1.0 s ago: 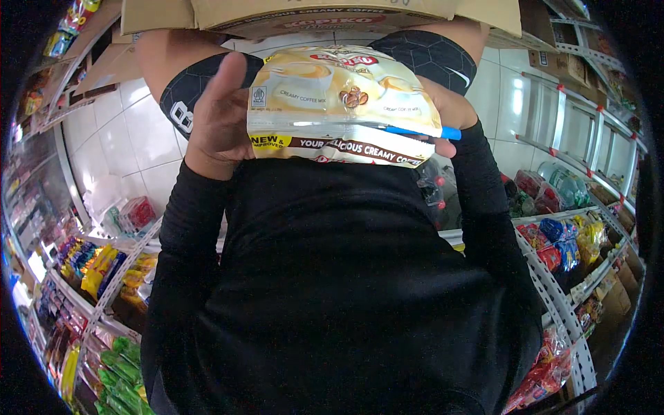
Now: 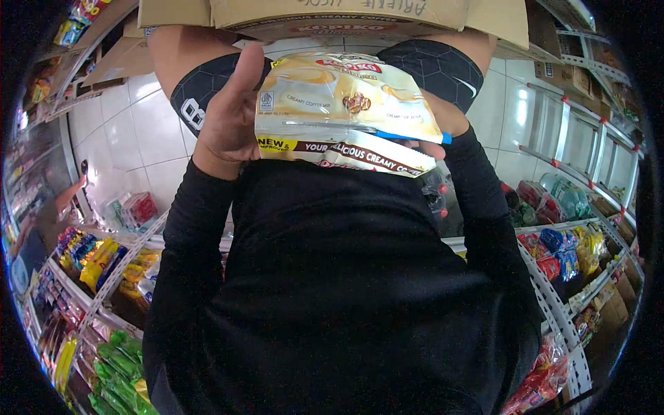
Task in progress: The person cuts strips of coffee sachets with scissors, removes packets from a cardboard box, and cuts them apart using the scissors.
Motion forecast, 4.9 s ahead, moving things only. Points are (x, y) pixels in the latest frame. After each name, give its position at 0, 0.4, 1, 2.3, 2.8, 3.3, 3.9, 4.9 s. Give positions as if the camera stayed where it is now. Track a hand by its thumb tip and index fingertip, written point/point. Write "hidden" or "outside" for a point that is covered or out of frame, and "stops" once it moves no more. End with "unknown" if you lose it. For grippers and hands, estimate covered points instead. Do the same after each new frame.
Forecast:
Kopiko coffee sachet strip: (342, 112) (343, 109) (339, 107) outside hidden hidden outside outside
blue-handled scissors: (392, 136) (388, 129) (383, 124) hidden hidden hidden (426, 20) (389, 28)
left hand: (230, 55)/(311, 62) (234, 51)/(311, 56) (240, 54)/(316, 68) (150, 14)/outside unknown
right hand: (411, 144)/(373, 112) (409, 141)/(367, 100) (384, 130)/(354, 98) (374, 23)/(343, 14) unknown

